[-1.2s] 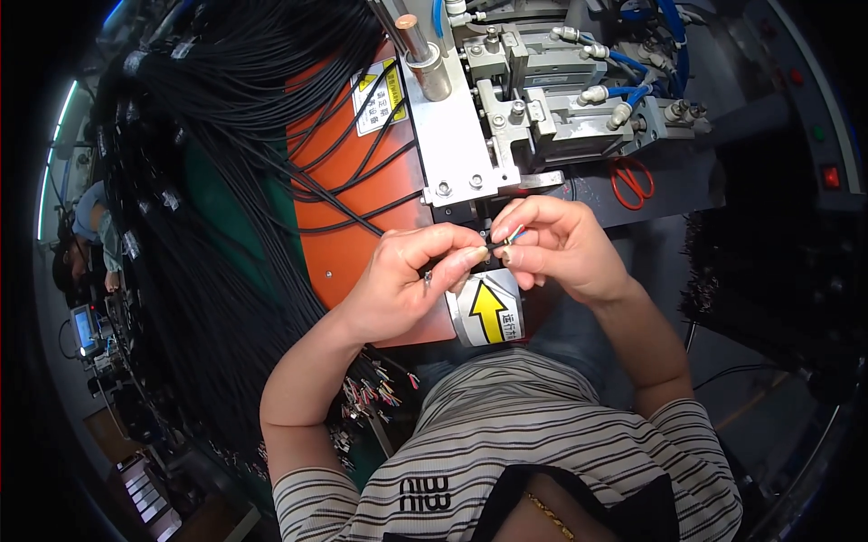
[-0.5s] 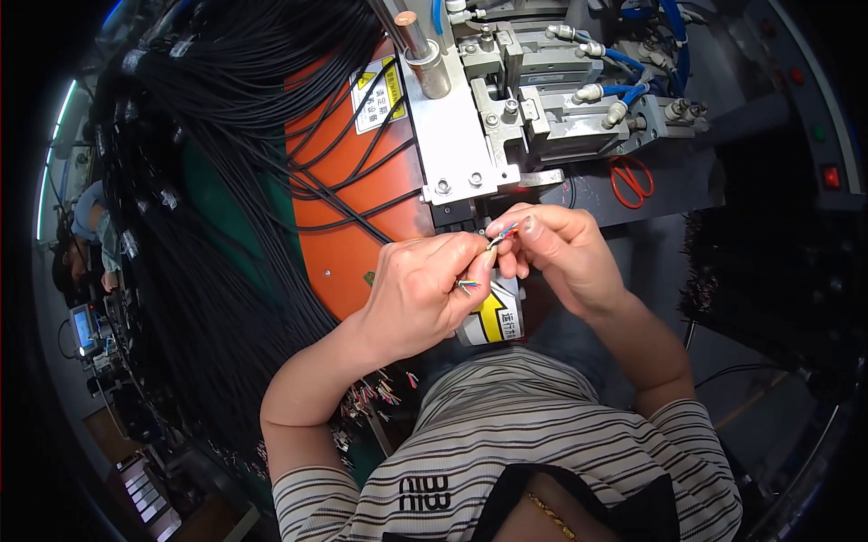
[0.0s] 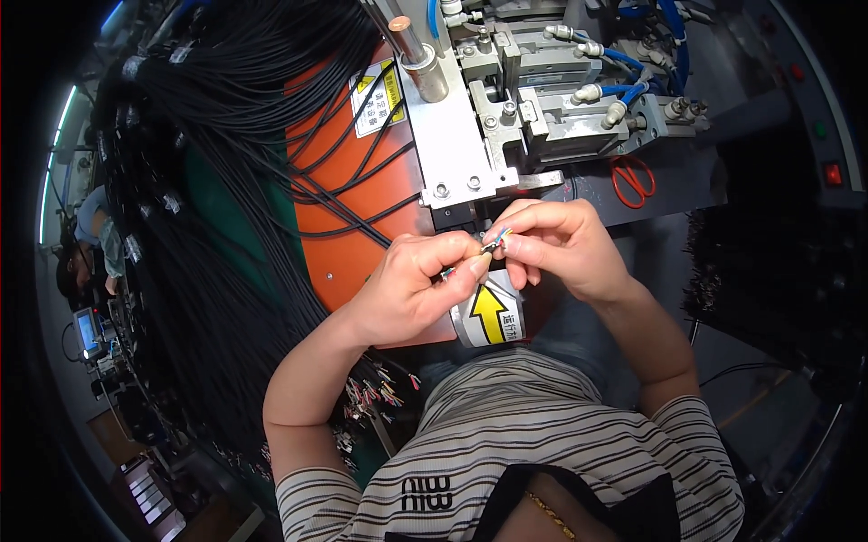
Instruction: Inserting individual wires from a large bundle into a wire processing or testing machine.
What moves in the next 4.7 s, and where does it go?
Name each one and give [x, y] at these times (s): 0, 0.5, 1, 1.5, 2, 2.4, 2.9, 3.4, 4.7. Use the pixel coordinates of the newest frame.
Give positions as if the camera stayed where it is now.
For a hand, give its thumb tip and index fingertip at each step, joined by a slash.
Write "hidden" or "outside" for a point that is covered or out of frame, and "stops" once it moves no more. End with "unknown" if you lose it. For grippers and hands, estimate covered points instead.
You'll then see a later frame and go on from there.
black cable with colored wire ends: [366, 225] [369, 230] [368, 229] [370, 229] [392, 208] [379, 213] stops
black cable with colored wire ends: [374, 238] [366, 249] [365, 251] [367, 249] [424, 294] [355, 229] [366, 225] stops
left hand: [479, 276]/[476, 273] [464, 274]/[484, 230] [463, 277]/[482, 233] [476, 274]/[502, 228] [422, 259]/[442, 234] [447, 264]/[447, 244] [481, 260]/[489, 243] [482, 262]/[476, 265] [466, 263]/[454, 291]
right hand: [502, 243]/[482, 242] [514, 239]/[520, 235] [514, 234]/[516, 232] [517, 233]/[513, 225] [514, 223]/[518, 220] [490, 262]/[479, 246] [506, 250]/[497, 235] [522, 221]/[490, 223] [501, 254]/[479, 248]

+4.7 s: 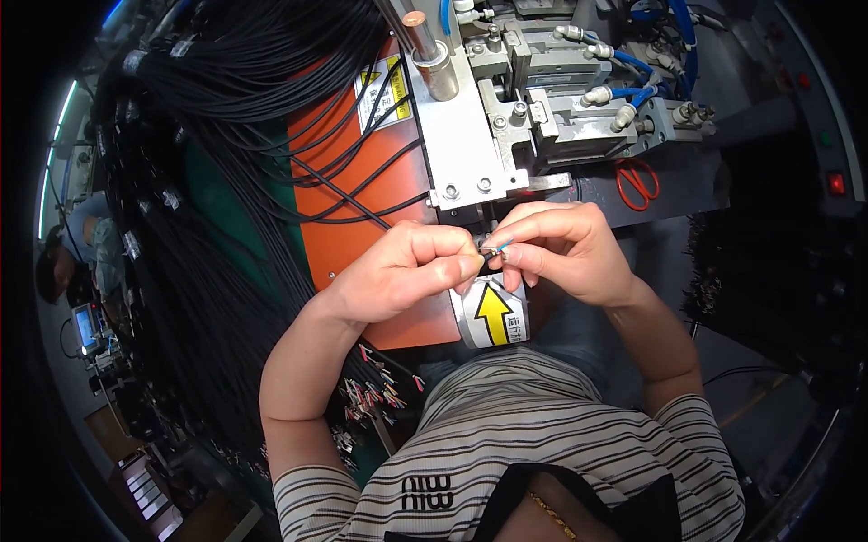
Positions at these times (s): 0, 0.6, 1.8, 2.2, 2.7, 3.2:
black cable with colored wire ends: [373, 217] [373, 238] [382, 239] [379, 238] [380, 239] [377, 231]
left hand: [473, 264]/[461, 292] [469, 274]/[488, 231] [474, 277]/[502, 229] [469, 276]/[493, 231] stops
right hand: [507, 255]/[486, 249] [519, 238]/[526, 236] [520, 234]/[524, 231] [515, 240]/[525, 238] [519, 238]/[520, 231] [518, 225]/[521, 222]

